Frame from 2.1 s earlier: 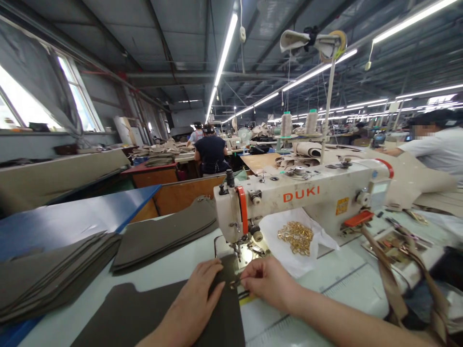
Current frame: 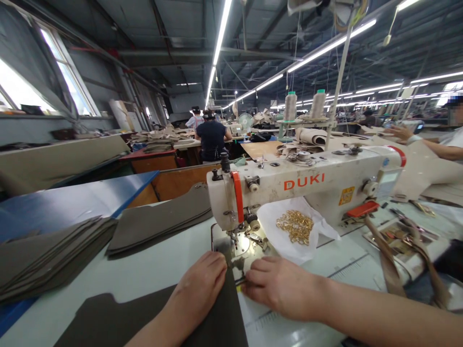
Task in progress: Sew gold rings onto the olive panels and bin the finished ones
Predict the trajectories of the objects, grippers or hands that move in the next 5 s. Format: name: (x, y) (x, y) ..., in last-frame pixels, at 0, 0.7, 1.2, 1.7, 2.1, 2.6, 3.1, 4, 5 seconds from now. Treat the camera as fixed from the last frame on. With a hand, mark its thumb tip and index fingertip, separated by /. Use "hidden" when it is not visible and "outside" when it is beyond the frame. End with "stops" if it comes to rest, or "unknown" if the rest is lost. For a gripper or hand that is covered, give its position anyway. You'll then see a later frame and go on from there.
olive fabric panel: (159, 313) (159, 303) (156, 309) (157, 307) (176, 279) (181, 268) (180, 268) (167, 289) (174, 281)
left hand: (222, 266)/(227, 277) (220, 266)/(230, 273) (223, 266)/(231, 274) (224, 267)/(233, 270) (230, 250)/(239, 251) (229, 244)/(236, 245) (228, 242)/(235, 244) (229, 254)/(235, 259) (231, 252)/(236, 259)
right hand: (249, 297)/(246, 294) (232, 298)/(235, 297) (232, 295)/(232, 295) (232, 285)/(234, 284) (238, 268)/(241, 268) (239, 262)/(241, 263) (239, 261)/(241, 261) (239, 275)/(241, 274) (238, 275)/(243, 277)

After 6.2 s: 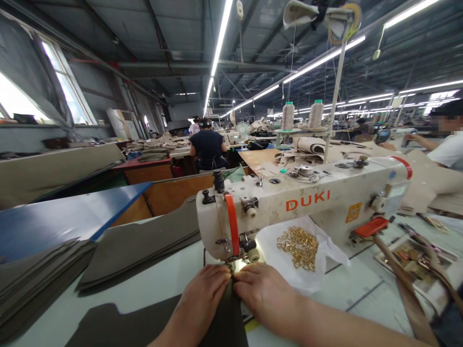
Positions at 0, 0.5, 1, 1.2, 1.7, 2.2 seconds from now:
left hand: (226, 275)/(234, 283) (227, 271)/(233, 277) (226, 274)/(234, 275) (222, 287)/(229, 274) stops
right hand: (235, 299)/(239, 299) (236, 293)/(240, 295) (235, 300)/(238, 299) (234, 311)/(237, 309) (235, 306)/(240, 307) (234, 303)/(236, 303)

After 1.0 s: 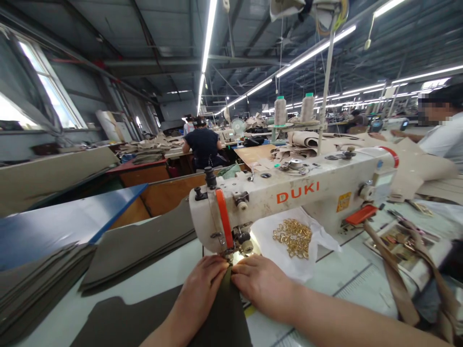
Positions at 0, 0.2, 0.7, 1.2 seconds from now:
left hand: (224, 267)/(231, 268) (221, 279)/(227, 267) stops
right hand: (234, 290)/(236, 290) (233, 301)/(236, 298) (233, 296)/(238, 296) (232, 294)/(235, 293)

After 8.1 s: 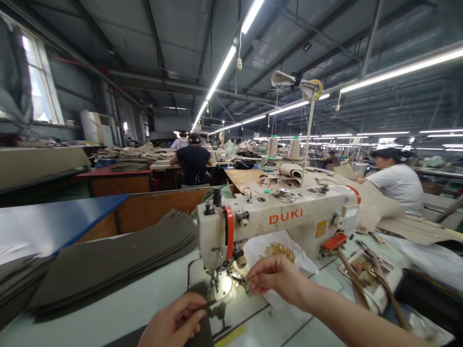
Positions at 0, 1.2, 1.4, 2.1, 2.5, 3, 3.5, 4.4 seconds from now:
gold ring: (247, 283) (206, 308) (207, 307) (207, 314) (207, 311) (206, 313) (197, 335) (208, 318)
small olive fabric tab: hidden (203, 316) (203, 316) (203, 317) (203, 311) (201, 315) (202, 331) (206, 316)
right hand: (248, 282)/(244, 283) (205, 318)/(210, 308) (206, 317)/(209, 307) (216, 316)/(204, 318) (209, 318)/(202, 311) (204, 313)/(208, 313) outside/(203, 329) (209, 328)/(214, 327)

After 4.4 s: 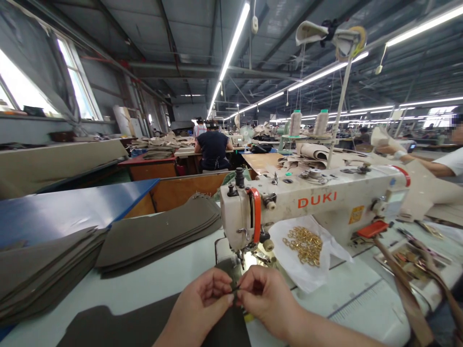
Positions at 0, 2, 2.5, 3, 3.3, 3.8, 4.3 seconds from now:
olive fabric panel: (156, 325) outside outside outside outside outside (164, 344)
left hand: (233, 300)/(230, 289) (232, 297)/(239, 306) (230, 297)/(238, 303) stops

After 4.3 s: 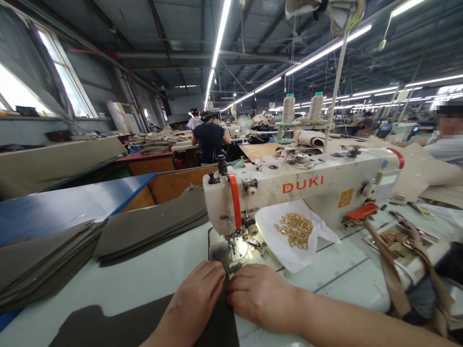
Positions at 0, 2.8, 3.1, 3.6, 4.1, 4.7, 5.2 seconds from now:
olive fabric panel: (150, 322) (167, 300) (145, 325) (144, 329) (142, 333) (157, 312) (171, 287)
left hand: (220, 275)/(227, 283) (224, 272)/(228, 273) (221, 273)/(227, 278) (221, 274)/(226, 280) (220, 274)/(227, 281) (223, 266)/(231, 272) (227, 250)/(234, 253)
right hand: (228, 307)/(234, 309) (229, 305)/(230, 288) (232, 306)/(228, 293) (233, 305)/(227, 293) (232, 304)/(227, 296) (234, 284)/(238, 285) (237, 266)/(239, 267)

